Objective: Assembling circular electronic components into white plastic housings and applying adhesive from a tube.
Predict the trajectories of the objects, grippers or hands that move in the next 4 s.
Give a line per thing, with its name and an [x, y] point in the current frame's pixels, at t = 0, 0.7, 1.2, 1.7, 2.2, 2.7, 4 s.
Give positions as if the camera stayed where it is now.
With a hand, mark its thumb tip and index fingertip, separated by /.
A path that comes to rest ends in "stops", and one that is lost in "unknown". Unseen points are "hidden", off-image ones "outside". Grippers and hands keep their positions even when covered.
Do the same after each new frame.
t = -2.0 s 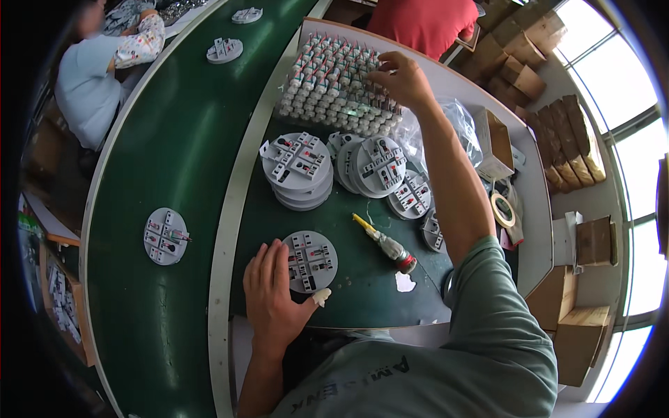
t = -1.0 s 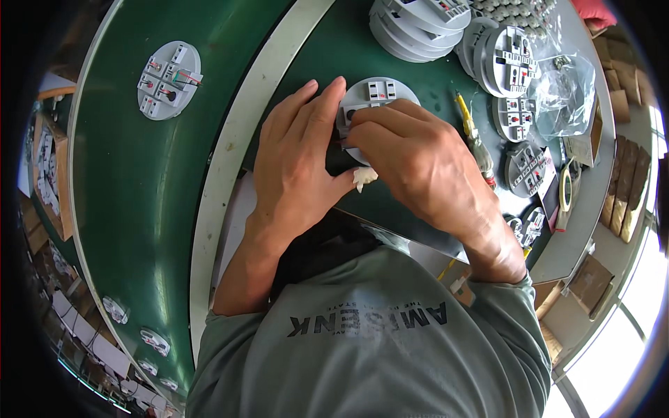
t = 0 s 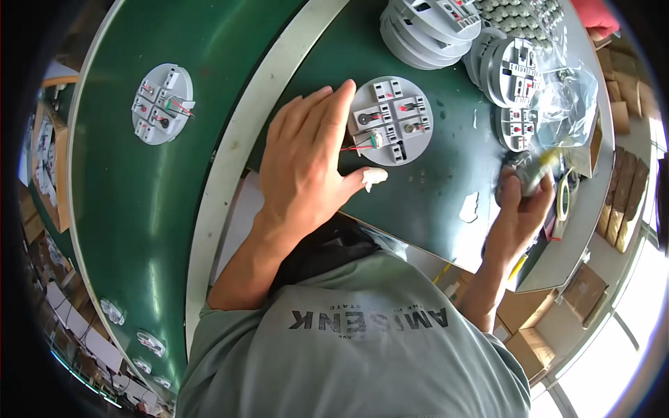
round white plastic housing: [390, 121] [392, 114] [387, 116] [396, 111] [420, 95] [425, 89] [387, 55]
adhesive tube with yellow nozzle: [530, 173] [421, 156] [464, 150] [508, 159] [473, 108] stops
left hand: [370, 169]/[355, 81] [366, 158]/[359, 80] [365, 166]/[357, 81] [373, 153]/[369, 84] [410, 112]/[415, 97] [417, 102]/[428, 90] [352, 44]/[355, 55]
right hand: [501, 179]/[531, 161] [380, 149]/[417, 132] [412, 138]/[451, 123] [473, 157]/[506, 137] [420, 147]/[462, 88] [391, 129]/[452, 66] [536, 56]/[540, 55]

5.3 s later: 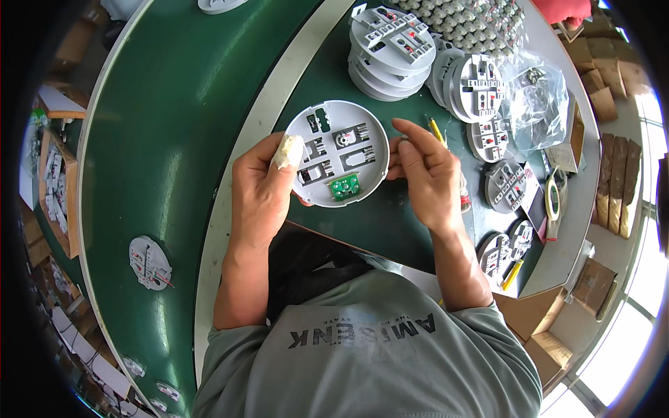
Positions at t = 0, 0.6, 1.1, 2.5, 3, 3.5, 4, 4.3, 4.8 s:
round white plastic housing: [337, 154] [339, 140] [195, 72] [149, 175] stops
round white plastic housing: [222, 4] [222, 4] [222, 4] [344, 134] [350, 147] [348, 151] [353, 151] stops
small round component with red wire: hidden hidden hidden hidden hidden hidden hidden [458, 101] [405, 174]
left hand: [294, 148]/[311, 146] [304, 138]/[316, 134] [222, 105]/[192, 82] [303, 132]/[298, 122] [310, 152]/[308, 139] [321, 165]/[309, 139] [355, 191]/[326, 119] [358, 189]/[330, 113] [339, 186]/[321, 106]
right hand: [403, 140]/[393, 121] [392, 137]/[386, 119] [391, 139]/[384, 124] [393, 136]/[400, 123] [366, 168]/[366, 157] [433, 102]/[444, 68] outside [457, 109]/[463, 73] [407, 182]/[406, 165]

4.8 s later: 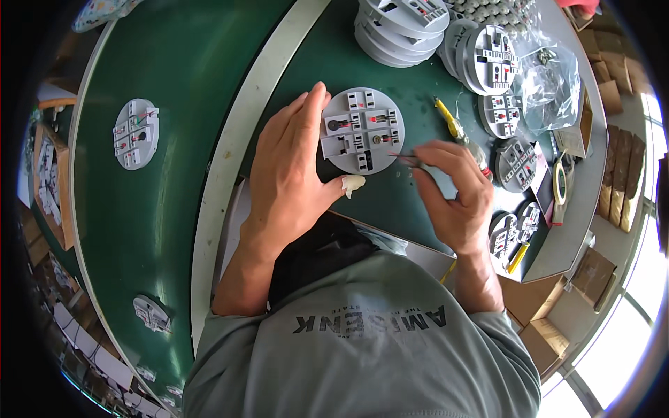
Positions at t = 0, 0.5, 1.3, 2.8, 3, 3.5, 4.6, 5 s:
round white plastic housing: [361, 131] [365, 126] [373, 116] [373, 116] [373, 116] [374, 115] [387, 155] [355, 126]
adhesive tube with yellow nozzle: [467, 144] [467, 144] [467, 138] [482, 113] [459, 105] [443, 49] stops
small round component with red wire: [412, 161] [391, 150] [355, 133] stops
left hand: [343, 173]/[324, 81] [335, 163]/[325, 85] [352, 168]/[324, 82] [372, 150]/[356, 68] [371, 148]/[360, 65] [369, 144]/[362, 62] [364, 181]/[389, 129] [351, 96]/[343, 94]
right hand: [420, 168]/[420, 149] [349, 160]/[332, 145] [463, 154]/[474, 119] [438, 120]/[458, 93] [444, 125]/[455, 98] [391, 118]/[395, 106] [528, 69]/[530, 70] [524, 92]/[519, 77]

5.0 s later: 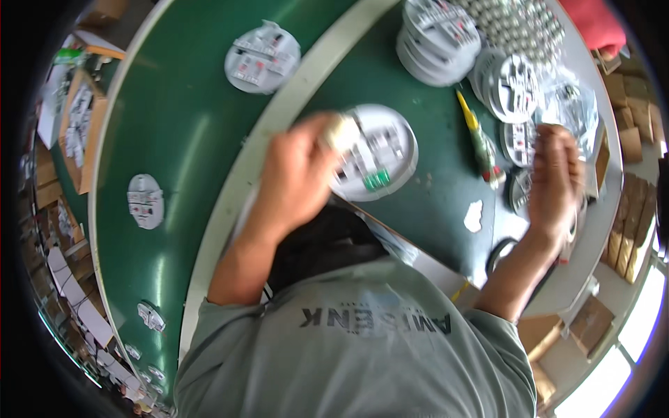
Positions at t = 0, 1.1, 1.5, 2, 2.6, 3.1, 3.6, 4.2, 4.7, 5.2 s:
round white plastic housing: [370, 153] [363, 134] [363, 138] [357, 84] [287, 39] [276, 42] [253, 50] stops
round white plastic housing: [262, 59] [262, 59] [262, 59] [262, 59] [262, 59] [262, 59] [239, 92] [393, 111] [385, 113] [396, 114]
small round component with red wire: [372, 156] [372, 156] [372, 156] [372, 156] [372, 156] [259, 60] [217, 73] stops
left hand: [359, 141]/[353, 131] [340, 95]/[343, 109] [344, 100]/[342, 115] [323, 58]/[325, 57] [238, 76]/[247, 53] [230, 81]/[235, 73] [212, 81]/[210, 87] [382, 138]/[365, 78] [383, 156]/[376, 87] [383, 153]/[382, 78]
right hand: [553, 142]/[550, 123] [454, 118]/[448, 102] [459, 120]/[452, 104] [460, 122]/[456, 107] [448, 120]/[446, 108] [441, 120]/[439, 108] [448, 121]/[447, 107] [414, 130]/[419, 117] [402, 135]/[402, 121] [551, 21]/[560, 16]

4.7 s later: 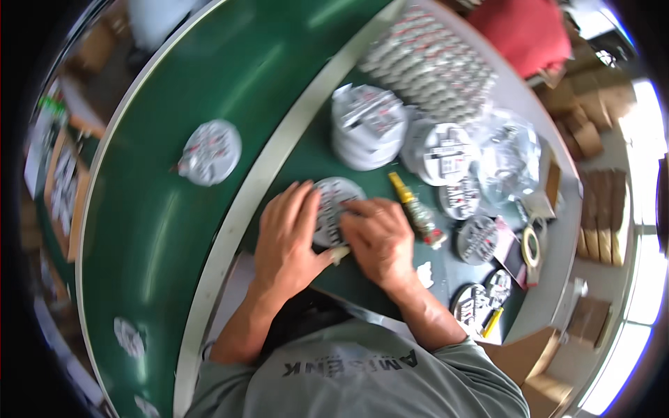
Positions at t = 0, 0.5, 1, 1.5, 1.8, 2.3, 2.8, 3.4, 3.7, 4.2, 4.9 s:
round white plastic housing: [334, 211] [345, 209] [345, 209] [355, 212] [358, 205] [360, 202] [360, 197] [364, 193] [364, 187] [364, 184] [371, 178]
adhesive tube with yellow nozzle: [418, 213] [418, 213] [418, 213] [418, 213] [418, 213] [418, 213] [418, 213] [474, 223] [376, 214] [430, 194] [435, 195]
small round component with red wire: hidden [472, 69] [464, 89] [400, 241] hidden hidden hidden [351, 201] stops
left hand: [339, 249]/[322, 190] [340, 246]/[326, 181] [339, 248]/[324, 179] [343, 243]/[330, 175] [345, 237]/[330, 172] [345, 229]/[341, 167] [349, 228]/[341, 163] [351, 230]/[344, 158] [350, 222]/[341, 154] [352, 221]/[345, 150] [357, 214]/[356, 145]
right hand: [352, 228]/[350, 217] [476, 72]/[485, 61] [467, 109]/[473, 90] [400, 254]/[398, 239] [358, 232]/[342, 219] [356, 233]/[338, 218] [367, 222]/[356, 206] [442, 221]/[467, 194] [347, 218]/[359, 187] [390, 197]/[414, 176] [434, 202]/[452, 180]

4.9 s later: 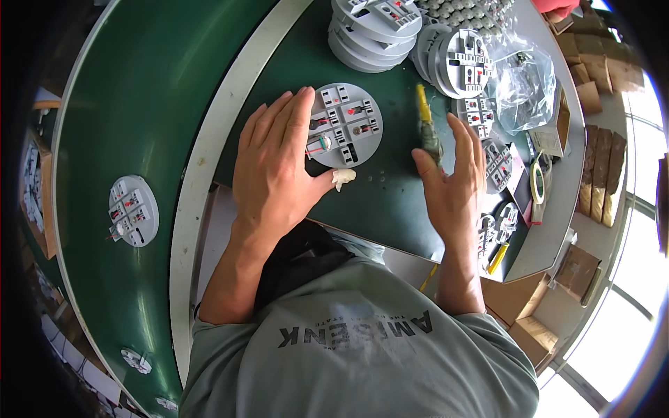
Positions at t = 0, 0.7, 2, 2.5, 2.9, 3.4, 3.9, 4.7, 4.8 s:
round white plastic housing: [343, 125] [347, 114] [364, 157] [331, 120] [324, 107] [323, 105] [325, 103] [327, 104] [310, 85]
left hand: [334, 171]/[313, 89] [333, 161]/[321, 78] [348, 196]/[365, 152] [314, 118]/[314, 115] [299, 86]/[302, 108] [297, 82]/[300, 104] [296, 80]/[301, 101] [294, 83]/[301, 92] [274, 71]/[284, 74]
right hand: [430, 145]/[452, 117] [363, 131]/[366, 114] [514, 66]/[512, 64] [487, 97]/[484, 87] [448, 96]/[447, 86] [448, 91]/[445, 87] [446, 89]/[446, 81] [454, 93]/[449, 86] [454, 97]/[448, 90]

